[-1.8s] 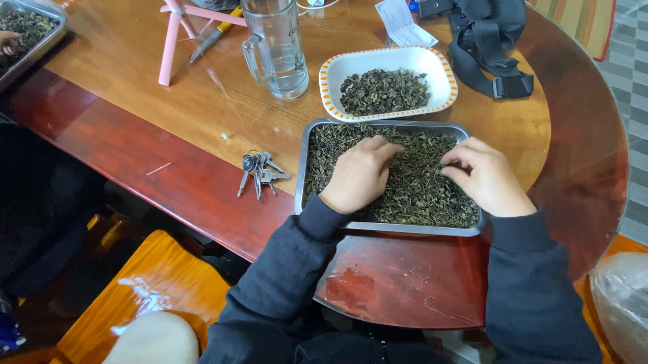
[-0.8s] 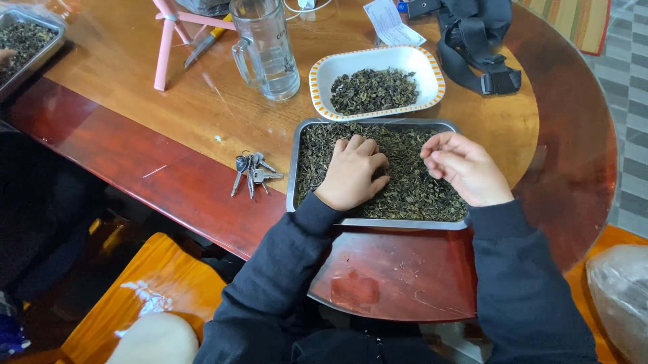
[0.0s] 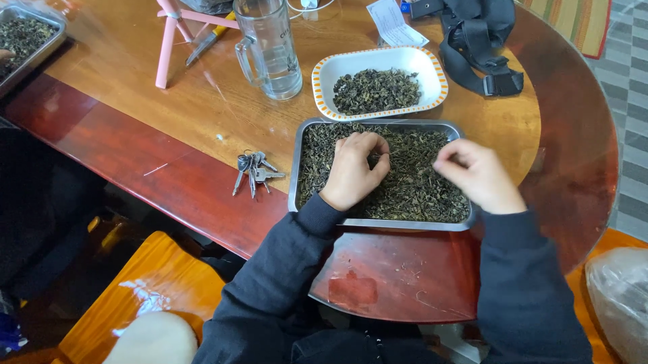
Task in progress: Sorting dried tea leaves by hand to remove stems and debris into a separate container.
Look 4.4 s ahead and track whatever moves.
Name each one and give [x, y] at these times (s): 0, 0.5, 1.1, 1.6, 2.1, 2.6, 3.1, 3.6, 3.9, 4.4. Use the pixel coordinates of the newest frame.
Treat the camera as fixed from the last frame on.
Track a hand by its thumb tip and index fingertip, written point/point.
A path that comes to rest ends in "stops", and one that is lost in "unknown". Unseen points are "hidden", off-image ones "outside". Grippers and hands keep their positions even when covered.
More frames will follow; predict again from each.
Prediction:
left hand: [386, 159]/[385, 156] [388, 161]/[386, 159] [383, 159]/[385, 157] [385, 159]/[387, 154] [384, 157]/[385, 152] [384, 158]/[385, 153] [384, 158]/[385, 153] [385, 158]/[386, 153] [385, 158]/[386, 154] [367, 141]/[370, 136]
right hand: [437, 164]/[435, 161] [427, 172]/[424, 166] [415, 190]/[418, 187] [426, 172]/[422, 167] [453, 157]/[448, 151] [435, 168]/[435, 163] [447, 154]/[448, 153] [443, 158]/[434, 151] [446, 154]/[438, 147] [447, 155]/[443, 143]

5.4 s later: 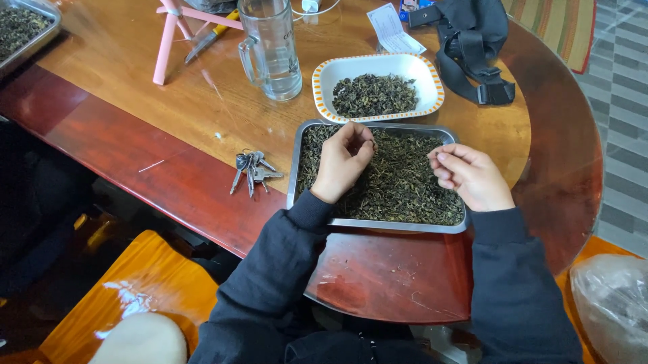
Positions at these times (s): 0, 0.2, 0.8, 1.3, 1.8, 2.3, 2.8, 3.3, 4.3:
small bunch of dried tea leaves and stems: [437, 157] [442, 154] hidden hidden hidden hidden hidden [439, 167] [454, 162]
left hand: [367, 142]/[371, 140] [368, 141]/[372, 139] [369, 143]/[373, 142] [370, 144]/[374, 143] [372, 145]/[376, 143] [364, 137]/[364, 134] [365, 139]/[366, 135] [368, 142]/[371, 134] [419, 190]/[424, 192]
right hand: [439, 157]/[432, 154] [442, 161]/[433, 146] [418, 168]/[418, 164] [443, 171]/[437, 163] [431, 193]/[432, 193] [421, 180]/[416, 178] [420, 180]/[418, 177] [439, 158]/[438, 158] [451, 149]/[443, 144]

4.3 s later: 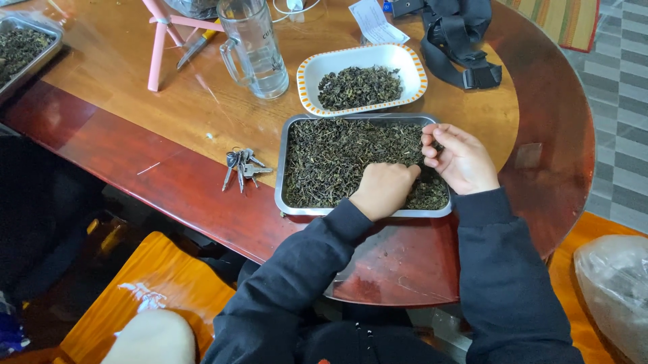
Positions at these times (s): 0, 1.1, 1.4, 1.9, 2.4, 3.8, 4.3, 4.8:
left hand: [405, 176]/[410, 178] [388, 148]/[387, 149] [380, 136]/[382, 140] [367, 131]/[371, 133] [365, 133]/[367, 136] [357, 130]/[361, 128] [368, 138]/[377, 138] [377, 177]/[380, 176]
right hand: [433, 133]/[425, 129] [412, 154]/[409, 157] [416, 154]/[415, 151] [414, 171]/[414, 168] [400, 175]/[400, 172] [397, 189]/[399, 186] [427, 148]/[425, 141] [446, 133]/[438, 136]

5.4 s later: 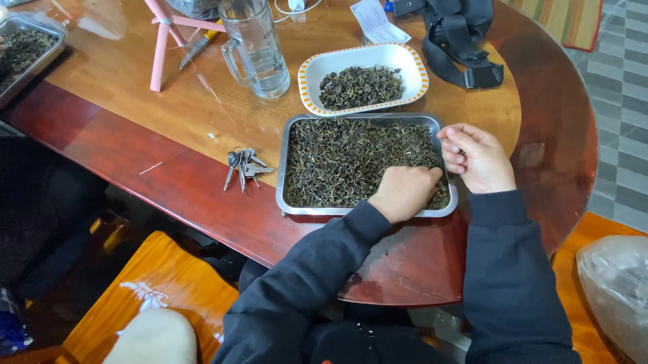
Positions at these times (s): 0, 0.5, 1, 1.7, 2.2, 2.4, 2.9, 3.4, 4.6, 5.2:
left hand: [431, 188]/[430, 182] [385, 141]/[391, 144] [313, 110]/[325, 116] [322, 113]/[324, 115] [357, 12]/[351, 26] [375, 97]/[376, 80] [395, 157]/[401, 152] [395, 159]/[400, 156] [363, 140]/[376, 134] [392, 180]/[390, 174]
right hand: [447, 129]/[440, 131] [433, 139]/[428, 143] [407, 76]/[404, 76] [396, 152]/[388, 137] [403, 154]/[398, 142] [390, 196]/[391, 139] [397, 180]/[389, 139] [393, 175]/[387, 147] [400, 162]/[397, 156] [422, 137]/[418, 140]

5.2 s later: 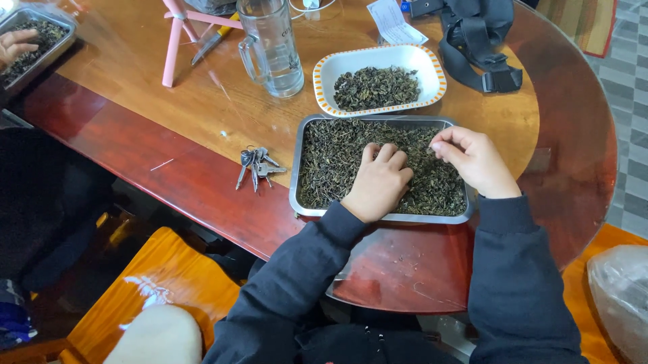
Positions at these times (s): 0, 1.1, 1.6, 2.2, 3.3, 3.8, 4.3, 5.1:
left hand: [404, 186]/[402, 179] [399, 150]/[397, 148] [359, 125]/[359, 130] [362, 129]/[361, 132] [362, 131]/[361, 134] [361, 131]/[360, 135] [356, 131]/[356, 135] [355, 130]/[355, 134]
right hand: [437, 144]/[433, 146] [425, 144]/[419, 159] [430, 146]/[421, 137] [449, 149]/[446, 142] [398, 199]/[398, 189] [408, 178]/[401, 173] [396, 196]/[394, 194] [422, 153]/[414, 152]

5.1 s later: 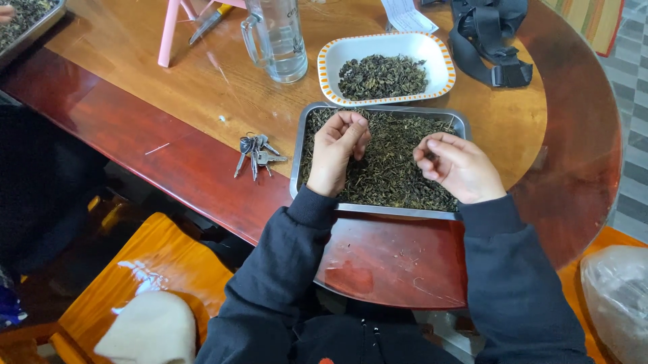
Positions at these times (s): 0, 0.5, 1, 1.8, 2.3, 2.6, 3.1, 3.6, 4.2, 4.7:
left hand: [362, 120]/[362, 123] [361, 120]/[361, 123] [378, 132]/[378, 131] [407, 179]/[408, 182] [397, 140]/[399, 135] [395, 140]/[397, 134] [391, 136]/[393, 133] stops
right hand: [430, 146]/[421, 145] [410, 192]/[411, 181] [427, 156]/[424, 154] [467, 129]/[470, 123] [426, 168]/[427, 164] [419, 180]/[421, 178] [421, 181]/[418, 180] [427, 172]/[422, 169] [414, 167]/[409, 163] [404, 185]/[405, 182]

